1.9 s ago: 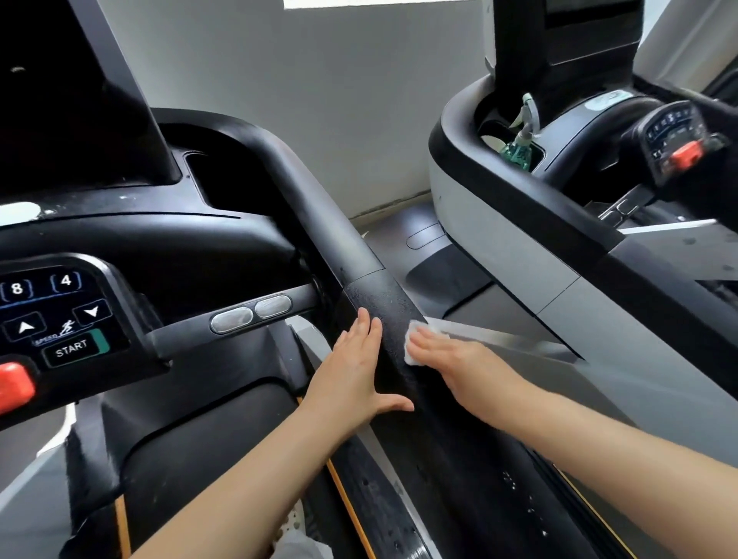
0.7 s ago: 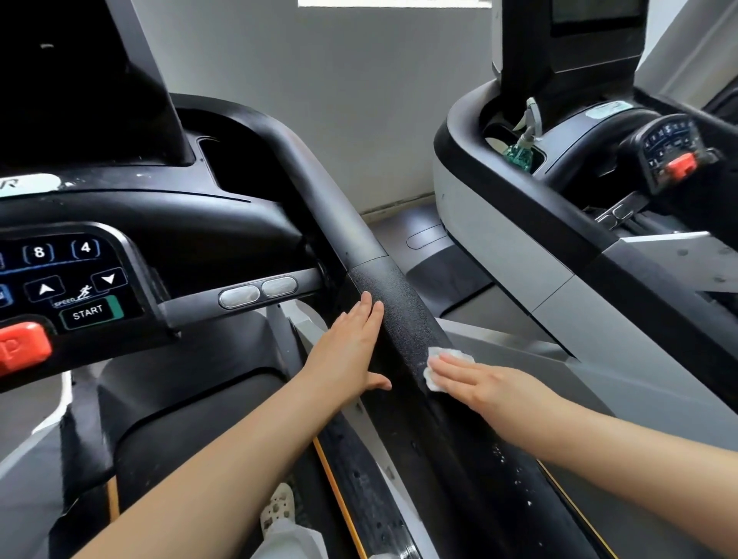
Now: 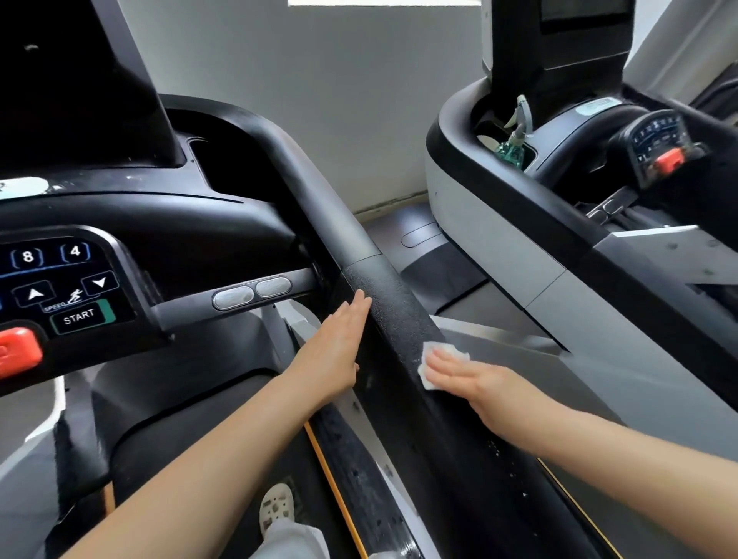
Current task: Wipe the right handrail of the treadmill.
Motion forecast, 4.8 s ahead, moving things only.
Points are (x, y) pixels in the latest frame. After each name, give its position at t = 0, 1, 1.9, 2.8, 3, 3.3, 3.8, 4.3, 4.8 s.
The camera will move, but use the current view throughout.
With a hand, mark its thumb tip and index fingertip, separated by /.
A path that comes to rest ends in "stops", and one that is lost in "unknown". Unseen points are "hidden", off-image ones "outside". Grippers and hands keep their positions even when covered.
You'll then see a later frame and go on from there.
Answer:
white wet wipe: (439, 363) (472, 425) (414, 331) (433, 340) (476, 403) (394, 324) (431, 375) (486, 410) (538, 500)
left hand: (354, 356)/(370, 288) (409, 447)/(444, 383) (402, 459)/(446, 389) (406, 460)/(440, 390) (405, 456)/(440, 389) (405, 473)/(434, 400) (438, 505)/(454, 430) (464, 530)/(501, 454) (465, 530)/(499, 457)
right hand: (461, 389)/(419, 371) (509, 453)/(454, 424) (452, 350)/(411, 331) (459, 353)/(426, 334) (524, 426)/(470, 397) (409, 341)/(383, 327) (475, 395)/(422, 375) (532, 436)/(479, 401) (592, 527)/(521, 483)

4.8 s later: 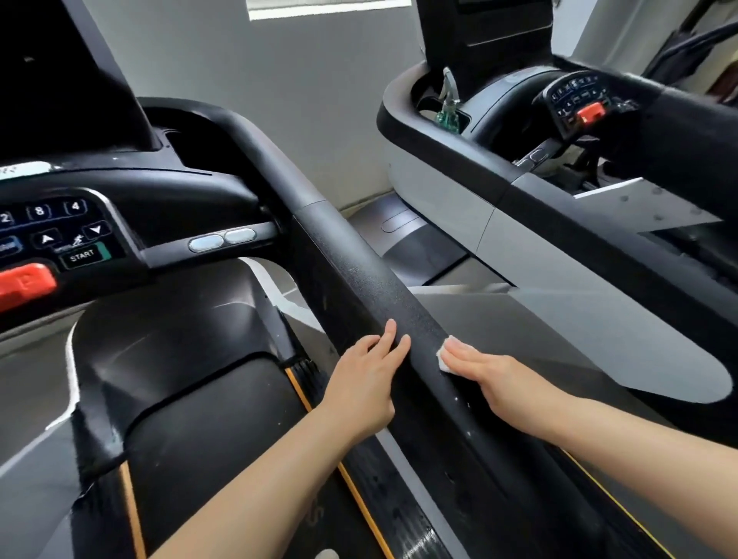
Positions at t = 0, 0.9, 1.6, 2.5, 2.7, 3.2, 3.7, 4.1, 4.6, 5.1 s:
white wet wipe: (446, 356) (445, 373) (476, 417) (487, 440) (469, 374) (487, 402) (501, 417) (483, 427) (464, 396) (494, 448)
left hand: (389, 381)/(411, 324) (512, 479)/(421, 410) (505, 478)/(422, 413) (504, 482)/(421, 417) (505, 483)/(422, 414) (502, 482)/(422, 416) (501, 480)/(421, 415) (496, 478)/(421, 430) (567, 500)/(494, 477) (560, 502)/(493, 479)
right hand: (488, 368)/(433, 345) (467, 384)/(412, 373) (525, 463)/(470, 440) (525, 466)/(487, 477) (525, 373)/(462, 383) (506, 407)/(482, 423) (547, 415)/(487, 434) (524, 435)/(485, 456) (487, 424)/(450, 423) (517, 445)/(483, 449)

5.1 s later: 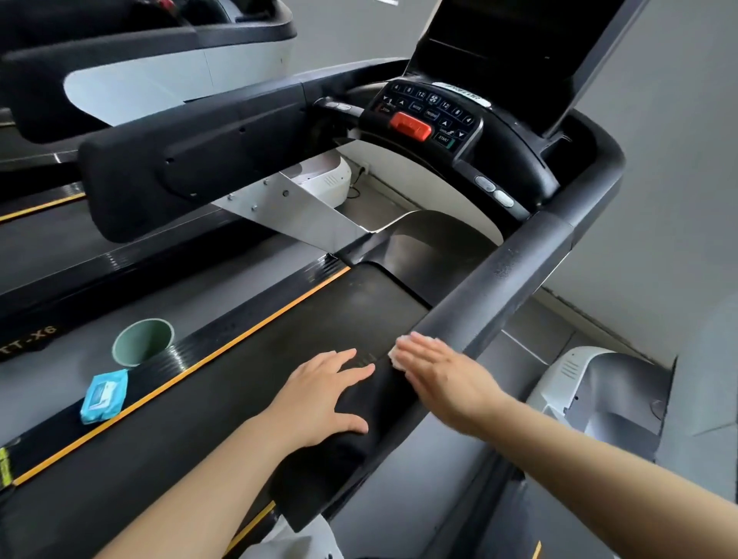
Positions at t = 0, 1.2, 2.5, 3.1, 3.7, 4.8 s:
white wet wipe: (400, 355) (436, 317) (331, 462) (340, 409) (393, 379) hidden
left hand: (371, 417)/(378, 355) (340, 483)/(337, 376) (323, 477)/(322, 397) (307, 497)/(307, 418) (301, 495)/(307, 416) (299, 496)/(306, 418)
right hand: (406, 367)/(398, 355) (430, 331)/(429, 311) (310, 533)/(318, 474) (336, 437)/(343, 394) (373, 409)/(387, 368) (330, 419)/(347, 391)

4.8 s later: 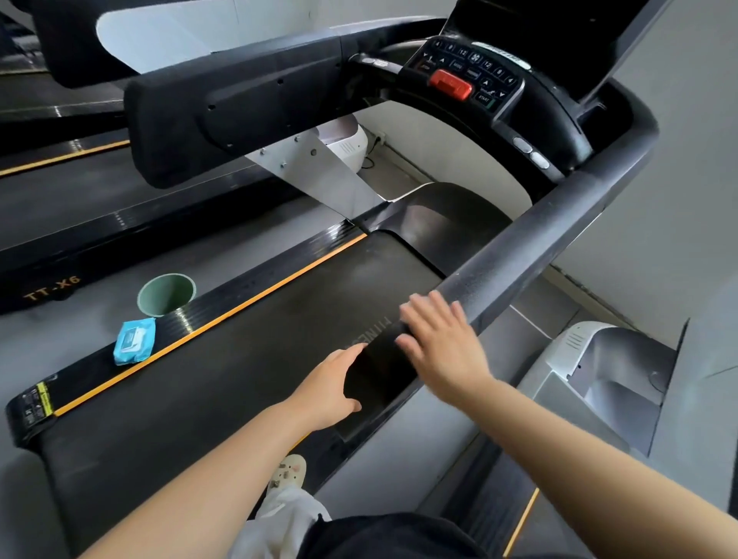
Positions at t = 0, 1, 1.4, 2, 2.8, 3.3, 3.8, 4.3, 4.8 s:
white wet wipe: hidden (378, 352) (366, 362) (359, 361) (359, 387) (359, 404) (371, 421) (349, 413) (326, 417)
left hand: (363, 399)/(366, 338) (338, 431)/(335, 376) (339, 447)/(328, 394) (341, 436)/(327, 386) (339, 450)/(319, 407) (371, 410)/(346, 391) (390, 411)/(358, 408) (366, 401)/(342, 405) (328, 405)/(319, 409)
right hand: (398, 331)/(405, 315) (397, 395)/(385, 366) (397, 413)/(364, 375) (399, 418)/(370, 373) (362, 449)/(324, 420) (379, 394)/(365, 374) (365, 388)/(362, 370) (363, 387)/(360, 368) (361, 383)/(356, 366)

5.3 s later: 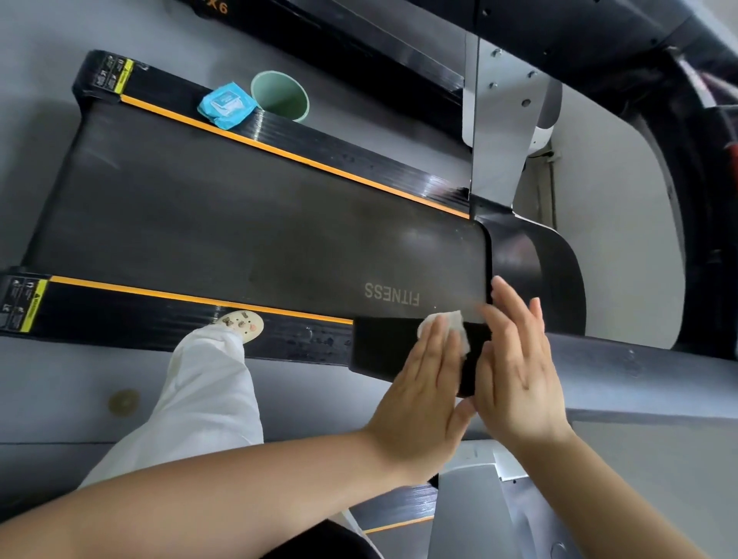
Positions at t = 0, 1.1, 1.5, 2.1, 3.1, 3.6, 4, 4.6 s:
white wet wipe: (444, 331) (383, 325) (366, 320) (355, 323) (362, 362) (363, 362) (412, 375) (431, 382)
left hand: (477, 383)/(452, 324) (391, 347)/(389, 311) (380, 326)/(372, 307) (377, 333)/(353, 312) (394, 339)/(367, 350) (389, 338)/(371, 345) (448, 357)/(441, 351) (464, 395)/(464, 389)
right hand: (499, 343)/(480, 303) (457, 339)/(460, 327) (454, 338)/(461, 328) (451, 338)/(459, 328) (455, 336)/(462, 326) (454, 335)/(461, 326) (468, 330)/(458, 323) (474, 334)/(457, 321)

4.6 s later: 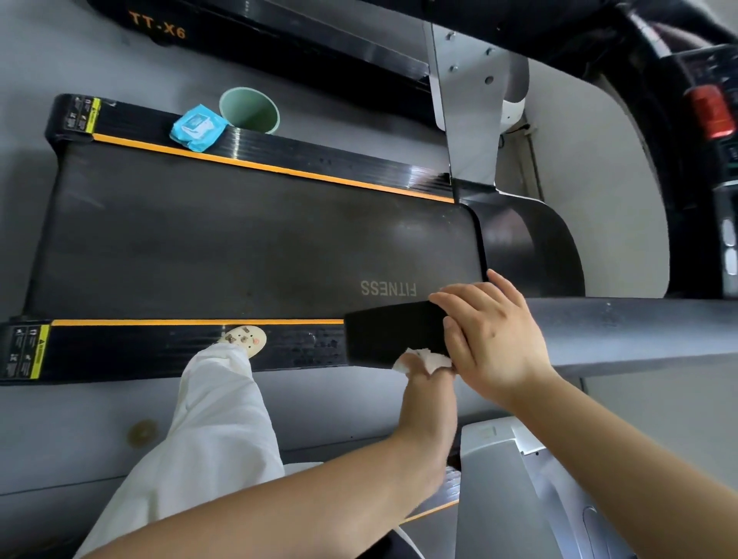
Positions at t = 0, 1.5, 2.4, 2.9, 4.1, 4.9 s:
white wet wipe: (421, 362) (630, 362) (718, 354) (700, 372) (683, 381) (526, 388)
left hand: (453, 369)/(453, 363) (576, 385)/(655, 352) (674, 319)/(737, 311) (691, 320)/(708, 304) (695, 320)/(704, 305) (603, 352)/(614, 335)
right hand: (451, 308)/(436, 300) (623, 411)/(632, 377) (700, 339)/(707, 332) (674, 345)/(716, 367) (649, 350)/(691, 373) (480, 375)/(524, 386)

